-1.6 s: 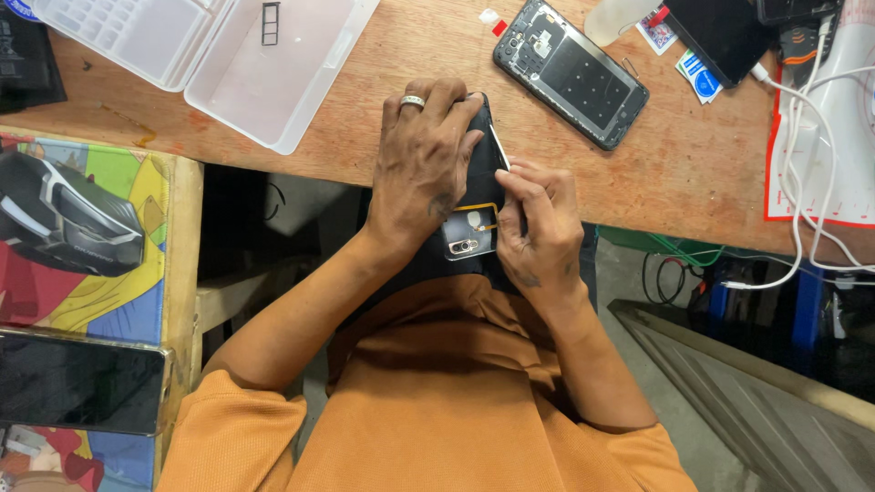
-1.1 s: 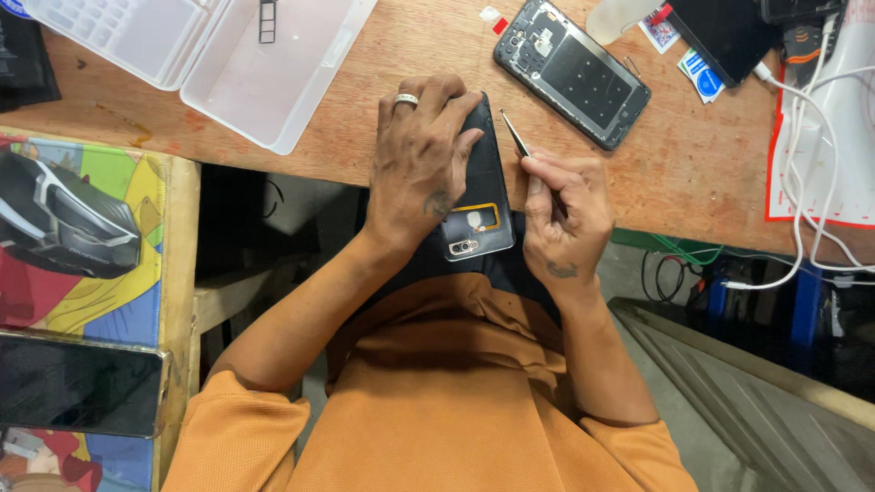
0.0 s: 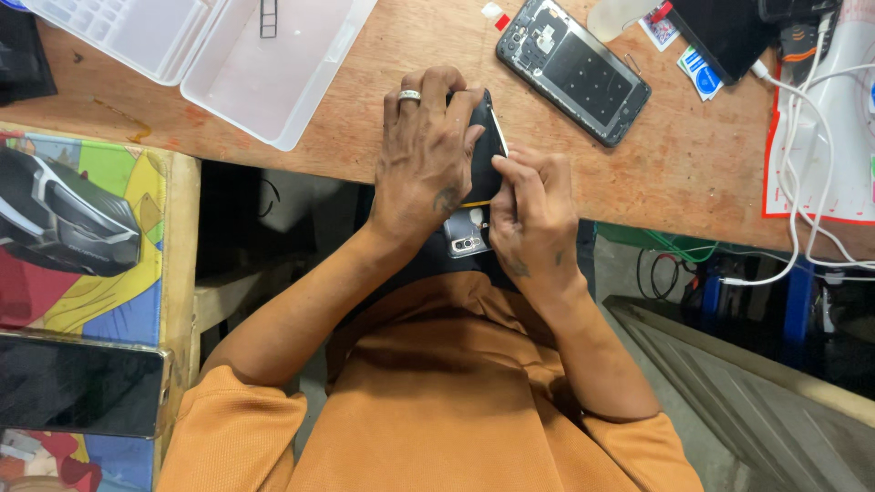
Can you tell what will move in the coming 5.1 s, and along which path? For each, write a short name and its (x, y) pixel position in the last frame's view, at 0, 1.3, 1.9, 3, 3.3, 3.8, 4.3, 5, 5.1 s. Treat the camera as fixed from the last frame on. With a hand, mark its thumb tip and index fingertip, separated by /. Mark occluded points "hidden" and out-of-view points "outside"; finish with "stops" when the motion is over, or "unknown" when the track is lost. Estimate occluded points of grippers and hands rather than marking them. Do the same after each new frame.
metal tweezers: (507, 156) (519, 156) (557, 155) (532, 181) (531, 181) (526, 176) (518, 162) (511, 129) (514, 137)
left hand: (479, 131)/(479, 94) (483, 128)/(483, 91) (473, 114)/(484, 70) (487, 80)/(473, 85) (463, 55)/(445, 95) (408, 189)/(410, 166) (488, 150)/(480, 99) stops
right hand: (510, 186)/(501, 160) (519, 182)/(513, 159) (569, 160)/(559, 152) (533, 189)/(528, 173) (533, 188)/(528, 173) (532, 185)/(526, 170) (516, 184)/(510, 160) (509, 151)/(504, 128) (512, 155)/(506, 133)

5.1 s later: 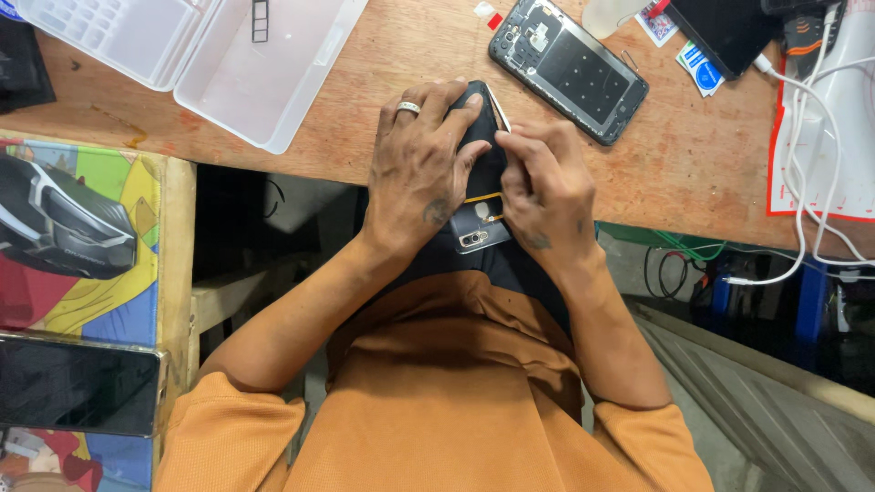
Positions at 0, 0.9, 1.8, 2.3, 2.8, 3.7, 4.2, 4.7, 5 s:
black phone back cover: (466, 168) (465, 168) (466, 167) (466, 167) (468, 168) (493, 165) stops
metal tweezers: (511, 137) (512, 144) (513, 140) (518, 161) (519, 158) (527, 158) (528, 148) (533, 167) (531, 161)
left hand: (484, 146)/(475, 98) (485, 144)/(466, 125) (484, 144)/(466, 128) (481, 145)/(469, 108) (449, 147)/(428, 101) (484, 106)/(478, 54) (482, 116)/(474, 81) stops
right hand: (510, 155)/(503, 134) (515, 160)/(505, 141) (513, 155)/(505, 137) (517, 178)/(509, 160) (515, 172)/(521, 155) (520, 173)/(530, 164) (525, 165)/(532, 162) (532, 179)/(537, 173) (528, 180)/(536, 172)

